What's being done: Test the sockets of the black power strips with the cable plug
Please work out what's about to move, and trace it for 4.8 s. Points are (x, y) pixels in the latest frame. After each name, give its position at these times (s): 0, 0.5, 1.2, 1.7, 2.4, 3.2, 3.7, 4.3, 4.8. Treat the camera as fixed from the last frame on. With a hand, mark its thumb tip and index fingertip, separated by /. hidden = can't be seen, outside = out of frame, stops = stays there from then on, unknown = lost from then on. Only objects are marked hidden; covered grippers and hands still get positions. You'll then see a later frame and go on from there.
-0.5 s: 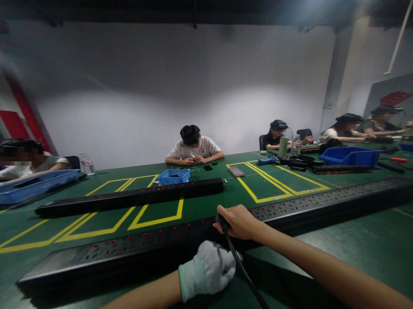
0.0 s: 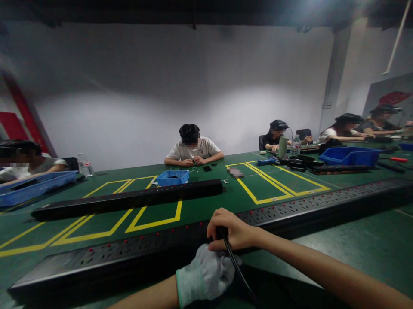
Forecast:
black cable with plug: (221, 233) (227, 234) (240, 230) (271, 217) (268, 208) (268, 212) (267, 202) stops
long black power strip: (204, 237) (212, 234) (225, 230) (257, 224) (253, 221) stops
right hand: (212, 245)/(211, 234) (219, 246)/(224, 243) (234, 238)/(242, 240) (272, 217)/(286, 226) (264, 202)/(272, 214) (265, 208)/(275, 221) (262, 191)/(271, 203) (264, 190)/(273, 204) (260, 195)/(271, 207)

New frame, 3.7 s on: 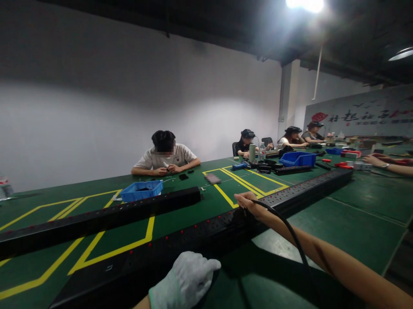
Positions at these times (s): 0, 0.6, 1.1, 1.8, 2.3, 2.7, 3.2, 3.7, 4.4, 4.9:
black cable with plug: (243, 204) (243, 205) (242, 205) (241, 207) (246, 214) (245, 183) (234, 206) (234, 209) hidden hidden
right hand: (238, 194)/(246, 205) (239, 193)/(248, 206) (236, 199)/(246, 209) (238, 192)/(246, 203) (249, 226)/(253, 231) (250, 167)/(254, 182) (230, 195)/(238, 206) (236, 201)/(242, 212) unknown

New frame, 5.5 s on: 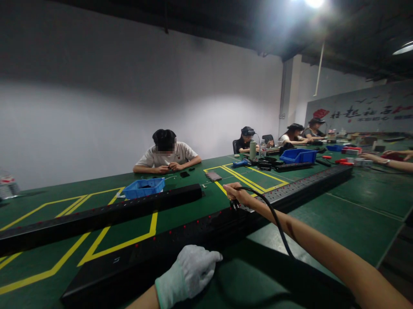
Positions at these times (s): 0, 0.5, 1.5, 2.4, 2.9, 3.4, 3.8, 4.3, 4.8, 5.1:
black cable with plug: (234, 200) (234, 202) (234, 209) (235, 209) (234, 208) (234, 202) (236, 204) (235, 205) (235, 212) (236, 202)
left hand: (210, 266)/(221, 259) (210, 266)/(221, 259) (211, 265)/(221, 258) (211, 264)/(221, 257) (210, 265)/(221, 258) (209, 266)/(220, 260) (209, 267)/(220, 258) (209, 266)/(220, 260) (210, 262)/(221, 255) (211, 251)/(225, 239)
right hand: (224, 185)/(232, 194) (228, 193)/(237, 203) (235, 216)/(247, 221) (234, 215)/(247, 222) (234, 215)/(248, 222) (228, 190)/(237, 202) (234, 193)/(241, 205) (233, 192)/(240, 204) (238, 220)/(245, 226) (239, 187)/(245, 200)

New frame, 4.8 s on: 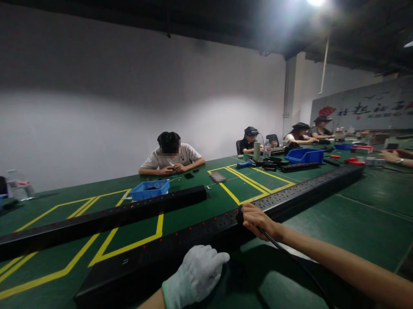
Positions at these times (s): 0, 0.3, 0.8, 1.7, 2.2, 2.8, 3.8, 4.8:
black cable with plug: (241, 215) (242, 204) (229, 215) (230, 220) (227, 224) (232, 209) (217, 216) (221, 226)
left hand: (217, 264)/(228, 258) (218, 253)/(232, 242) (214, 247)/(222, 228) (217, 248)/(223, 228) (214, 247)/(223, 228) (216, 248)/(222, 228) (214, 250)/(224, 234) (217, 253)/(224, 237)
right hand: (245, 223)/(252, 229) (245, 189)/(251, 202) (224, 208)/(236, 216) (230, 227)/(242, 235) (233, 230)/(227, 224) (234, 206)/(241, 207) (216, 216)/(219, 215) (232, 235)/(222, 216)

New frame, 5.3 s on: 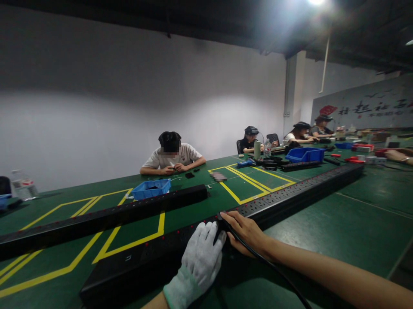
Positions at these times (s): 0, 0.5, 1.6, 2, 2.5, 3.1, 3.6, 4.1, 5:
black cable with plug: (222, 224) (217, 194) (210, 220) (209, 222) (209, 222) (210, 223) (210, 223) (210, 222) (210, 216)
left hand: (218, 249)/(225, 233) (217, 248)/(225, 233) (227, 266)/(235, 261) (233, 272)/(234, 256) (228, 264)/(237, 259) (228, 265)/(234, 260) (228, 265)/(235, 260) (228, 266)/(234, 259) (228, 268)/(232, 260)
right hand: (232, 232)/(222, 214) (223, 198)/(219, 190) (210, 217)/(212, 217) (221, 243)/(207, 221) (226, 236)/(210, 220) (226, 236)/(210, 219) (226, 236)/(210, 220) (225, 236)/(209, 220) (211, 219)/(207, 212)

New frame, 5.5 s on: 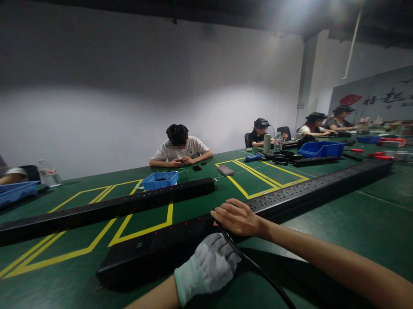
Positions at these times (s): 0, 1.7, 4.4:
black cable with plug: (217, 221) (203, 222) (205, 222)
right hand: (219, 221)/(211, 215) (220, 232)/(202, 220) (214, 233)/(206, 222)

